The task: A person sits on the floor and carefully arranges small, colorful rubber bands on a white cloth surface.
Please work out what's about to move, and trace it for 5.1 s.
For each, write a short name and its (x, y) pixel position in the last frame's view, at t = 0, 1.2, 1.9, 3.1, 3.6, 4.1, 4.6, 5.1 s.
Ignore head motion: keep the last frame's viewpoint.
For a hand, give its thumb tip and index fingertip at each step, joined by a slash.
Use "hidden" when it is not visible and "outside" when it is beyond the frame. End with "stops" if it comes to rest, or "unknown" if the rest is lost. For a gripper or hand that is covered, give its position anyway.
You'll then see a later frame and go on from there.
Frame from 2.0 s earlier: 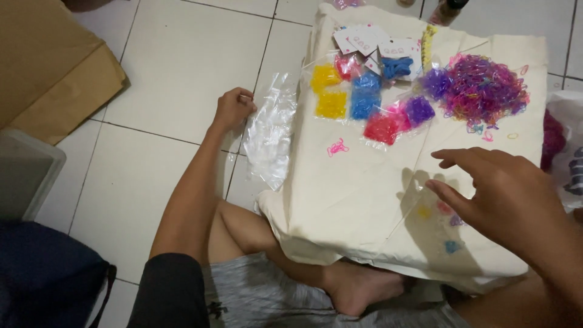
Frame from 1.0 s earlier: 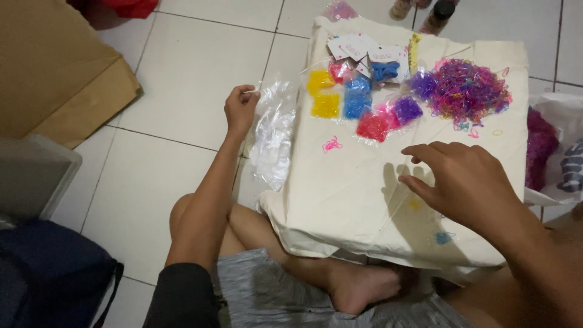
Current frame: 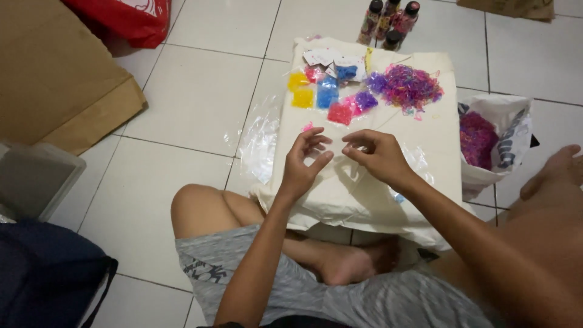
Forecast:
clear plastic bag for pink bands: (333, 157) (294, 148) (328, 149) (334, 151) (337, 151) (334, 150) (337, 154) (340, 156)
small bunch of pink rubber bands: (308, 127) hidden (351, 128) (349, 131) (343, 136) (352, 121) (347, 131) (345, 133)
left hand: (334, 154)/(323, 129) (285, 132)/(273, 127) (321, 140)/(314, 129) (327, 147)/(322, 135) (332, 151)/(320, 135) (331, 149)/(316, 133) (334, 154)/(321, 135) (337, 157)/(326, 136)
right hand: (346, 154)/(345, 140) (303, 129)/(307, 128) (350, 130)/(349, 124) (350, 135)/(347, 131) (344, 139)/(341, 135) (353, 125)/(351, 119) (350, 133)/(347, 130) (348, 133)/(343, 130)

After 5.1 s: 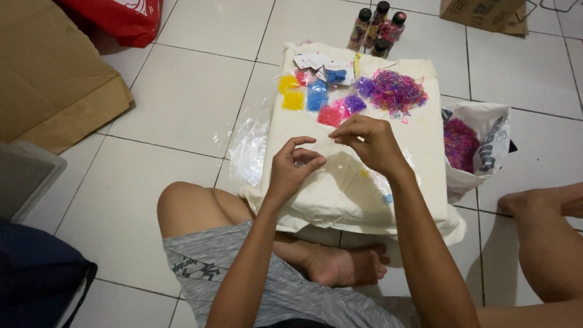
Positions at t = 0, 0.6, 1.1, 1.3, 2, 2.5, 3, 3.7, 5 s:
clear plastic bag for pink bands: (329, 162) (327, 162) (327, 163) (328, 163) (330, 156) (326, 159) (332, 153) (325, 153) (294, 149)
small bunch of pink rubber bands: (334, 139) (328, 151) (321, 173) (323, 173) (323, 162) (321, 165) (324, 163) (319, 157) (290, 160)
left hand: (326, 164)/(315, 142) (327, 165)/(319, 146) (328, 167)/(321, 146) (328, 167)/(322, 147) (331, 170)/(323, 147) (333, 175)/(326, 150) (331, 174)/(325, 151) (329, 164)/(322, 149) (299, 158)/(282, 144)
right hand: (336, 140)/(332, 136) (335, 146)/(329, 140) (334, 139)/(333, 133) (335, 133)/(334, 133) (339, 136)/(348, 146) (328, 143)/(338, 164) (338, 152)/(341, 153) (350, 142)/(348, 128) (374, 164)/(379, 151)

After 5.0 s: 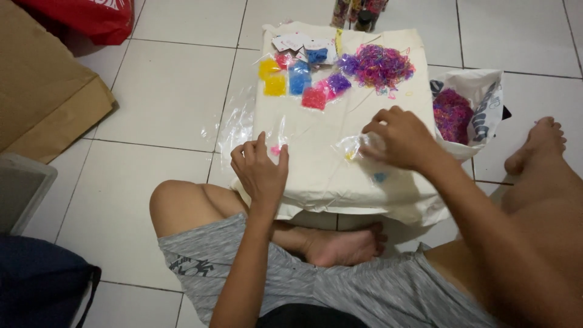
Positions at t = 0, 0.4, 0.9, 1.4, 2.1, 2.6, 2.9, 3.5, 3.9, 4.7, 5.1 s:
clear plastic bag for pink bands: (278, 138) (285, 136) (285, 136) (285, 136) (286, 134) (283, 144) (325, 147) stops
small bunch of pink rubber bands: (275, 150) (281, 150) (281, 150) (281, 150) (299, 153) (313, 155) (321, 156) stops
clear bag with a few yellow bands: (351, 147) (331, 143) (323, 128) stops
clear bag with a few red bands: hidden hidden (370, 143) (357, 132) stops
single pink rubber band: (392, 96) (392, 96) (392, 96) (392, 96) (384, 101) (379, 105) (365, 122) (355, 128) (354, 133) (348, 138) hidden
left hand: (285, 147)/(266, 134) (316, 150)/(291, 127) (346, 168)/(339, 142) (366, 165)/(360, 144) (307, 140)/(284, 119) (293, 137)/(282, 129) (327, 145)/(317, 135) (327, 148)/(320, 145) (320, 142)/(319, 143) (326, 144)/(327, 143) (324, 142)/(322, 137)
right hand: (363, 146)/(367, 132) (336, 157)/(330, 137) (385, 145)/(380, 133) (409, 138)/(401, 130) (394, 101)/(396, 101) (384, 109)/(383, 108) (370, 122)/(367, 119) (360, 128)/(357, 127) (357, 132)/(356, 131) (354, 140)/(350, 138) (359, 124)/(349, 123)

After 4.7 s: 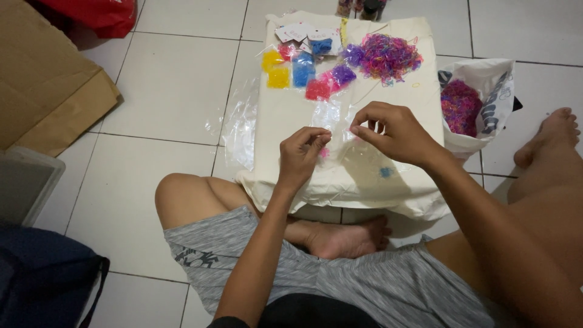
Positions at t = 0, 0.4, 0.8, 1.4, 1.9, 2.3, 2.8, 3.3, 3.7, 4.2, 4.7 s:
clear plastic bag for pink bands: (332, 142) (330, 139) (283, 123) (281, 122) (289, 117) stops
small bunch of pink rubber bands: (323, 152) (323, 149) (305, 143) (279, 134) (281, 132) stops
clear bag with a few purple bands: (385, 142) (385, 142) (385, 142) (385, 142) (385, 142) (391, 144) (390, 130) (386, 127) (389, 128) (390, 128) (376, 135)
single purple rubber band: hidden hidden hidden hidden (397, 112) (394, 114) (406, 94) (410, 105) (407, 109) (403, 109) hidden
left hand: (330, 135)/(331, 135) (327, 133)/(325, 129) (284, 119)/(281, 109) (287, 123)/(280, 123) (329, 130)/(321, 124) (389, 151)/(383, 137) (384, 127)/(381, 129) (375, 128)/(373, 124) (377, 129)/(374, 126) (380, 133)/(373, 122) (375, 133)/(374, 135)
right hand: (358, 131)/(355, 129) (364, 115)/(354, 114) (415, 102)/(408, 93) (403, 87)/(405, 85) (404, 110)/(407, 111) (406, 110)/(403, 107) (412, 95)/(408, 90) (414, 106)/(415, 103) (412, 112)/(413, 108) (406, 109)/(410, 108) (407, 170)/(408, 146)

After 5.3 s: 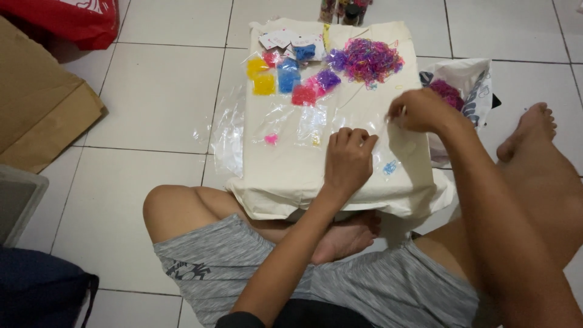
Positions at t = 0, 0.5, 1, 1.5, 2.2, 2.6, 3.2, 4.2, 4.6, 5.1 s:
left hand: (364, 146)/(375, 140) (376, 157)/(378, 136) (395, 171)/(384, 142) (392, 173)/(384, 149) (389, 170)/(386, 151) (385, 167)/(386, 156) (381, 164)/(384, 153) (382, 164)/(384, 152) (392, 156)/(381, 142) (367, 131)/(363, 128)
right hand: (402, 124)/(391, 120) (374, 91)/(372, 87) (394, 100)/(392, 100) (393, 101)/(391, 98) (391, 104)/(387, 99) (389, 102)/(386, 100) (394, 99)/(393, 95) (399, 98)/(399, 95) (394, 103)/(391, 100) (381, 127)/(381, 125)

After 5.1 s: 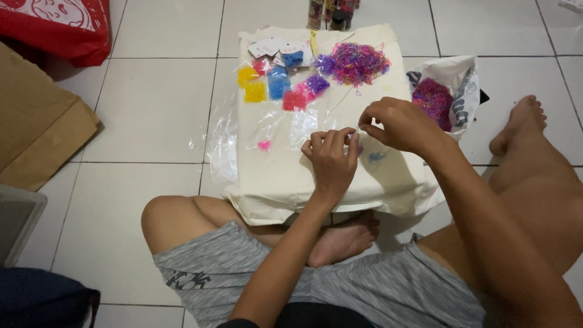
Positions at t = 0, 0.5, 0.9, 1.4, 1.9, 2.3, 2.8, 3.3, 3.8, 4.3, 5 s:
clear bag with a few purple bands: (360, 143) (360, 143) (360, 143) (361, 147) (363, 152) (365, 157) stops
clear bag with a few blue bands: (379, 154) (379, 154) (379, 154) (379, 154) (381, 157) (357, 130) (366, 139) (365, 145) stops
single blue rubber band: hidden hidden hidden hidden (374, 106) (386, 114) (383, 111) (386, 111) (390, 117) stops
left hand: (358, 134)/(354, 131) (354, 134)/(351, 133) (349, 132)/(347, 132) (369, 150)/(361, 140) (374, 159)/(369, 148) (349, 129)/(342, 127) (362, 137)/(354, 131) (362, 138)/(355, 135) stops
right hand: (372, 129)/(372, 127) (372, 129)/(372, 127) (364, 129)/(365, 127) (371, 109)/(369, 106) (383, 107)/(381, 103) (394, 115)/(393, 112) (390, 115)/(387, 110) (392, 114)/(390, 110) (394, 118)/(394, 117) (396, 117)/(394, 114) (394, 120)/(390, 112)

